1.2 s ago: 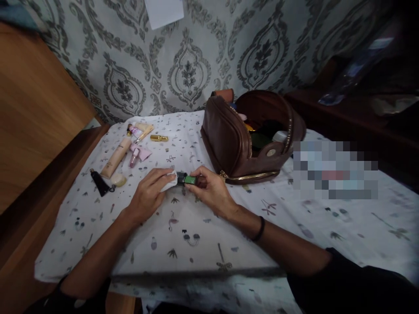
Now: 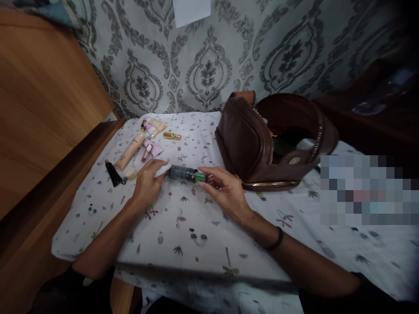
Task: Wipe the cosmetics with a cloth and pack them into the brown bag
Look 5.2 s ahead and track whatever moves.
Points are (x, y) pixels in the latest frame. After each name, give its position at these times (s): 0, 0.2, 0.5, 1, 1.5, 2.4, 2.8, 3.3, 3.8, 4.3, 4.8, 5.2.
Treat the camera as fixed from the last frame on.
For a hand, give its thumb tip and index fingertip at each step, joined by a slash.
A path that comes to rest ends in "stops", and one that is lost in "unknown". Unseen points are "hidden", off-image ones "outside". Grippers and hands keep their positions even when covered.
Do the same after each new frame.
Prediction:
white cloth wipe: (162, 170) (169, 174) (181, 178) (174, 176) (159, 168) (186, 182) (166, 169) (172, 174) (181, 180) (164, 169) (161, 171) (186, 182)
dark green bottle: (183, 174) (186, 174) (191, 176) (188, 176) (183, 174) (185, 172) (185, 172) (186, 172) (187, 172) (186, 170) (185, 173) (193, 175)
left hand: (165, 170)/(170, 164) (170, 174)/(177, 167) (177, 181)/(190, 173) (170, 177)/(182, 170) (163, 168)/(167, 162) (181, 185)/(193, 177) (167, 171)/(172, 164) (173, 174)/(179, 167) (180, 182)/(190, 173) (169, 168)/(170, 163) (165, 171)/(168, 167) (181, 183)/(192, 175)

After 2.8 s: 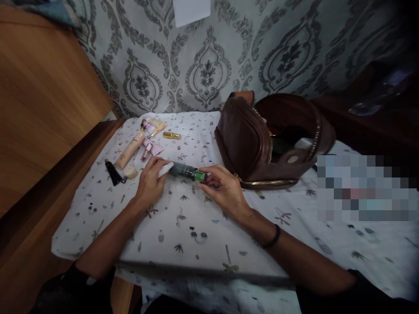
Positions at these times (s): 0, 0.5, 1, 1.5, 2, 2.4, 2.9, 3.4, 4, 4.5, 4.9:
white cloth wipe: (166, 168) (172, 173) (182, 178) (164, 168) (162, 170) (186, 181) (163, 175) (164, 175) (178, 183) (154, 177) (165, 176)
dark green bottle: (185, 171) (186, 171) (187, 171) (186, 169) (185, 172) (193, 174) (184, 173) (183, 170) (189, 180) (179, 174) (183, 176)
left hand: (167, 170)/(172, 163) (173, 173)/(179, 165) (180, 181)/(190, 172) (169, 167)/(170, 162) (165, 170)/(168, 166) (181, 181)/(192, 173) (162, 177)/(171, 168) (165, 176)/(170, 168) (174, 185)/(185, 176) (158, 177)/(162, 170) (169, 177)/(173, 170)
right hand: (199, 182)/(197, 172) (198, 183)/(196, 175) (198, 185)/(194, 176) (198, 182)/(199, 173) (198, 181)/(200, 172) (198, 183)/(199, 175) (198, 184)/(198, 176) (197, 182)/(199, 175) (192, 189)/(197, 182) (194, 186)/(197, 178) (192, 187)/(200, 182)

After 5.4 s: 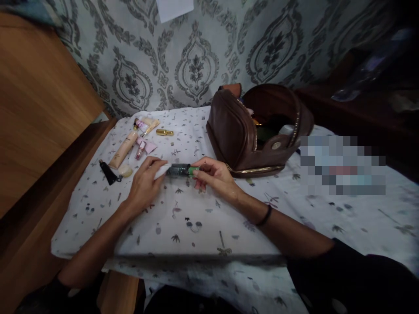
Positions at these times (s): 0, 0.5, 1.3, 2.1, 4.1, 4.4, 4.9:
white cloth wipe: (162, 170) (154, 171) (153, 171) (163, 170) (170, 195) (170, 168) (184, 163)
dark green bottle: (179, 170) (176, 169) (177, 167) (179, 164) (189, 178) (196, 176) (193, 187)
left hand: (164, 171)/(169, 163) (157, 170)/(160, 163) (154, 174)/(159, 164) (163, 173)/(169, 162) (176, 169)/(178, 178) (175, 171)/(175, 156) (191, 162)/(183, 169)
right hand: (189, 172)/(192, 169) (190, 170)/(193, 164) (191, 170)/(191, 166) (190, 169)/(191, 165) (183, 189)/(182, 172) (188, 183)/(193, 178) (186, 194)/(189, 185)

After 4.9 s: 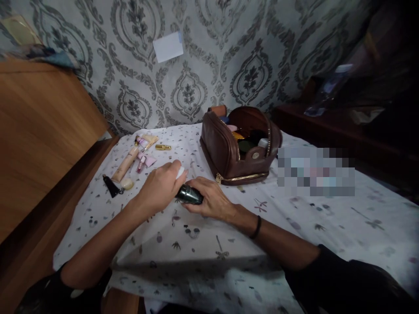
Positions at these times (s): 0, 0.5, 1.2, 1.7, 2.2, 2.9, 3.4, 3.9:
white cloth wipe: (180, 173) (166, 195) hidden hidden hidden hidden hidden hidden
dark green bottle: (189, 194) (189, 185) (308, 116) (256, 99) (226, 119) (225, 125) stops
left hand: (186, 172)/(179, 178) (171, 180)/(166, 180) (230, 161)/(237, 138) (222, 156)/(243, 135) stops
right hand: (183, 201)/(186, 193) (181, 196)/(189, 188) (284, 130)/(333, 59) (248, 106)/(258, 69) (228, 131)/(223, 111) (225, 131)/(225, 129) (227, 127)/(221, 125) (225, 127)/(221, 125)

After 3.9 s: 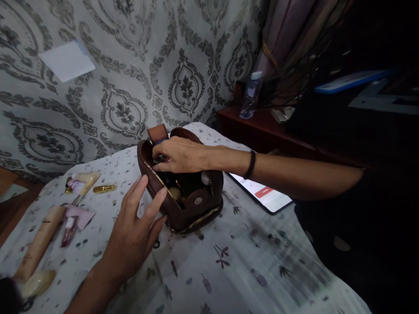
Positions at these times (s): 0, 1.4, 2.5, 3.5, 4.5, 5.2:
white cloth wipe: hidden (90, 284) (90, 284) (90, 284) (71, 276) (80, 279)
pink tube with silver cap: (81, 215) (81, 215) (81, 215) hidden (144, 233) (131, 255)
long beige cosmetic tube: (41, 242) (41, 242) (41, 242) (20, 264) (30, 259) (30, 259)
left hand: (158, 212)/(167, 189) (109, 255)/(119, 236) outside/(10, 249) (81, 233)/(97, 222) (70, 263)/(77, 247) (79, 240)/(91, 252)
right hand: (155, 166)/(153, 161) (156, 163)/(154, 160) (155, 153)/(155, 156) (107, 249)/(113, 250) (118, 257)/(117, 244) (106, 311)/(92, 290)

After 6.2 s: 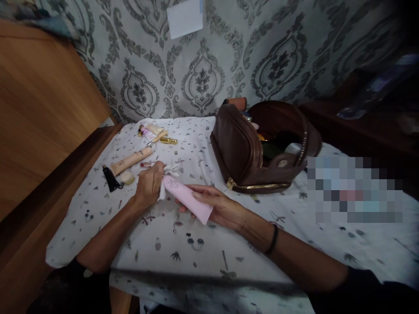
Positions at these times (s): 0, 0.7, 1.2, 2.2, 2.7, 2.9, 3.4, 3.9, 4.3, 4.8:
white cloth wipe: (167, 179) (191, 173) (189, 178) (175, 185) (188, 192) (186, 193) (187, 193) (160, 192) (148, 194) (193, 198)
pink tube with silver cap: (188, 199) (182, 209) (188, 190) (182, 192) (155, 195) (154, 194) (164, 194) (173, 194) (171, 193) hidden
left hand: (161, 166)/(165, 176) (193, 190)/(193, 162) (192, 201)/(197, 174) (180, 183)/(179, 185) (188, 196)/(192, 186) (191, 196)/(190, 185) (187, 193)/(192, 189) (164, 192)/(166, 192) (152, 193)/(154, 194) (190, 199)/(196, 197)
right hand: (191, 195)/(177, 188) (183, 209)/(183, 186) (193, 190)/(191, 183) (191, 196)/(193, 187) (191, 198)/(192, 190) (194, 198)/(192, 190) (190, 198)/(192, 190) (191, 198)/(193, 192) stops

